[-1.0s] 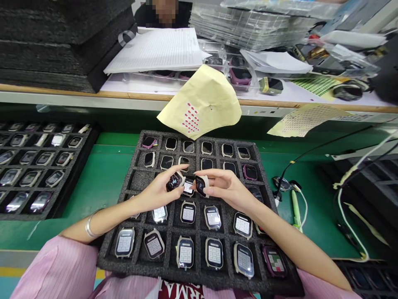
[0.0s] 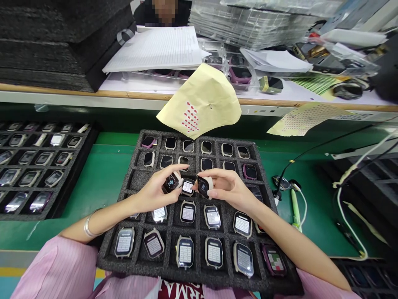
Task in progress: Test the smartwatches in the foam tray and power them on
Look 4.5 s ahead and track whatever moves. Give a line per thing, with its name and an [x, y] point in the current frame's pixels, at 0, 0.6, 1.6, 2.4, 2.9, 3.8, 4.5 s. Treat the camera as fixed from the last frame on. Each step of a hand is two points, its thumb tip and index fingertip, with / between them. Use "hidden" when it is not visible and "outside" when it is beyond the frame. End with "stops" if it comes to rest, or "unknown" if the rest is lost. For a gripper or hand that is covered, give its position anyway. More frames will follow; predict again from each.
silver smartwatch: [172, 182] [178, 177] [174, 178] [173, 181] [174, 182] [175, 177] [178, 176]
silver smartwatch: [205, 187] [199, 181] [197, 180] [199, 187] [201, 185] [201, 183] [199, 183]
left hand: [179, 186]/[189, 168] [181, 177]/[187, 170] [183, 188]/[185, 170] [180, 187]/[186, 177] [180, 188]/[188, 175] [181, 184]/[187, 172] [186, 184]/[188, 166]
right hand: [207, 194]/[198, 175] [202, 181]/[192, 167] [202, 183]/[193, 162] [202, 194]/[193, 178] [202, 191]/[195, 176] [202, 190]/[194, 174] [204, 183]/[193, 168]

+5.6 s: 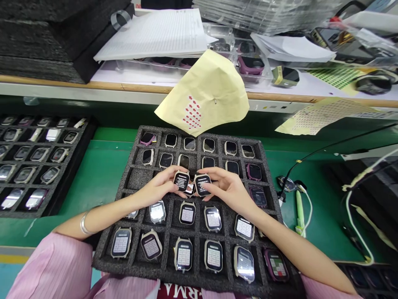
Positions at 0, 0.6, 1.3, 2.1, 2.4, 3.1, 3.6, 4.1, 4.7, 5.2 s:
silver smartwatch: [181, 180] [179, 184] [169, 180] [156, 187] stops
silver smartwatch: [203, 184] [202, 187] [205, 187] [210, 195] stops
silver smartwatch: [147, 156] [147, 156] [147, 156] [148, 156] [149, 156] [159, 164] [164, 171] [164, 171] [161, 170] [165, 172]
purple smartwatch: [259, 197] [259, 197] [259, 197] [259, 198] [280, 173] [205, 179] [205, 183] [205, 183] [211, 185] [209, 184]
left hand: [180, 188]/[189, 173] [187, 185]/[189, 177] [176, 192]/[178, 168] [154, 154]/[150, 149] [157, 153]/[161, 153] [173, 168]/[173, 152] [173, 174]/[176, 159] stops
right hand: [203, 184]/[198, 172] [208, 175]/[197, 174] [206, 196]/[200, 177] [255, 197]/[257, 191] [270, 172]/[260, 164] [214, 175]/[201, 159] [212, 181]/[198, 165] [214, 181]/[200, 165] [217, 182]/[205, 166] [214, 183]/[203, 167]

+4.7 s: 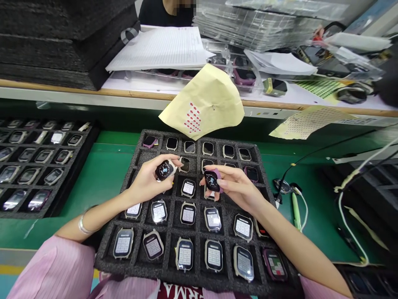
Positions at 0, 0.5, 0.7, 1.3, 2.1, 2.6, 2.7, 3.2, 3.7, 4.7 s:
purple smartwatch: [212, 180] [211, 180] [212, 178] [208, 181] [207, 177] [204, 179] [203, 179] [202, 185] stops
left hand: [174, 176]/[180, 160] [175, 176]/[181, 161] [174, 174]/[179, 159] [176, 176]/[180, 159] [177, 167]/[180, 163] [179, 179]/[182, 163] [181, 181]/[181, 166] [176, 183]/[180, 174] [177, 185]/[177, 176] [180, 182]/[176, 174]
right hand: [217, 181]/[205, 167] [215, 182]/[204, 168] [215, 181]/[205, 166] [213, 182]/[202, 168] [210, 178]/[201, 163] [210, 179]/[201, 160] [209, 181]/[199, 162] [204, 191]/[196, 174] stops

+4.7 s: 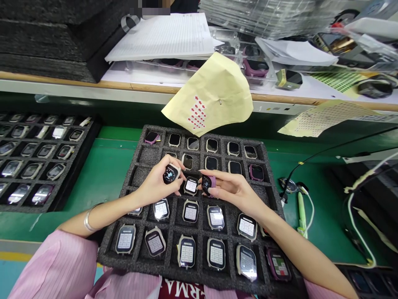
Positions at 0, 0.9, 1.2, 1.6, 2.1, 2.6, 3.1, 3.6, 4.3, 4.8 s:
silver smartwatch: [171, 174] [171, 173] [175, 171] [180, 174] [180, 176] [175, 174] [176, 175] [178, 176] [177, 177] [178, 180]
left hand: [183, 180]/[179, 172] [182, 179]/[180, 173] [186, 176]/[182, 158] [181, 181]/[187, 164] [181, 185]/[187, 165] [181, 179]/[186, 160] [181, 181]/[186, 166] [185, 183]/[189, 164] [184, 184]/[190, 164] [184, 186]/[193, 164]
right hand: [209, 191]/[199, 172] [210, 193]/[200, 173] [213, 181]/[201, 166] [213, 183]/[204, 166] [211, 182]/[203, 167] [209, 189]/[201, 169] [208, 191]/[201, 172] [208, 194]/[200, 175] [208, 192]/[201, 174] [211, 195]/[203, 176]

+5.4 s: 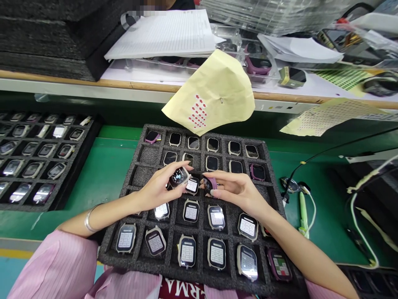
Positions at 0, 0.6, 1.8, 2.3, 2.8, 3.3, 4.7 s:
silver smartwatch: [178, 177] [176, 176] [184, 179] [181, 179] [150, 145] [149, 155] [149, 155]
silver smartwatch: [170, 158] [170, 158] [170, 158] [170, 158] [170, 158] [170, 159] [184, 178]
left hand: [184, 185]/[192, 164] [187, 186]/[188, 156] [187, 185]/[195, 165] [190, 195]/[191, 159] [158, 154]/[157, 137] [175, 158]/[172, 157] [191, 183]/[195, 167]
right hand: [211, 193]/[204, 174] [213, 190]/[203, 173] [214, 182]/[205, 166] [214, 185]/[208, 163] [210, 190]/[204, 165] [211, 182]/[202, 163] [214, 186]/[207, 169]

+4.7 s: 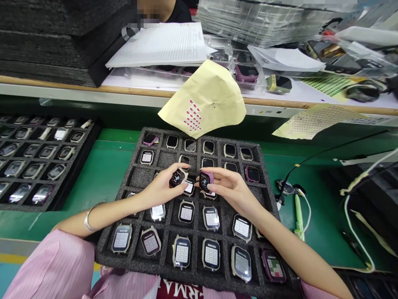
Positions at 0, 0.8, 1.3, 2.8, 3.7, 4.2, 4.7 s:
purple smartwatch: [206, 180] [206, 185] [206, 185] [207, 181] [208, 185] [208, 184] [233, 194]
left hand: [186, 184]/[190, 168] [184, 185]/[190, 170] [183, 183]/[188, 168] [181, 182]/[191, 164] [185, 183]/[191, 170] [186, 179]/[189, 169] [186, 185]/[185, 159]
right hand: [207, 186]/[201, 169] [207, 193]/[201, 174] [206, 190]/[201, 172] [207, 184]/[200, 165] [213, 174]/[200, 169] [209, 191]/[200, 168] [231, 203]/[223, 181]

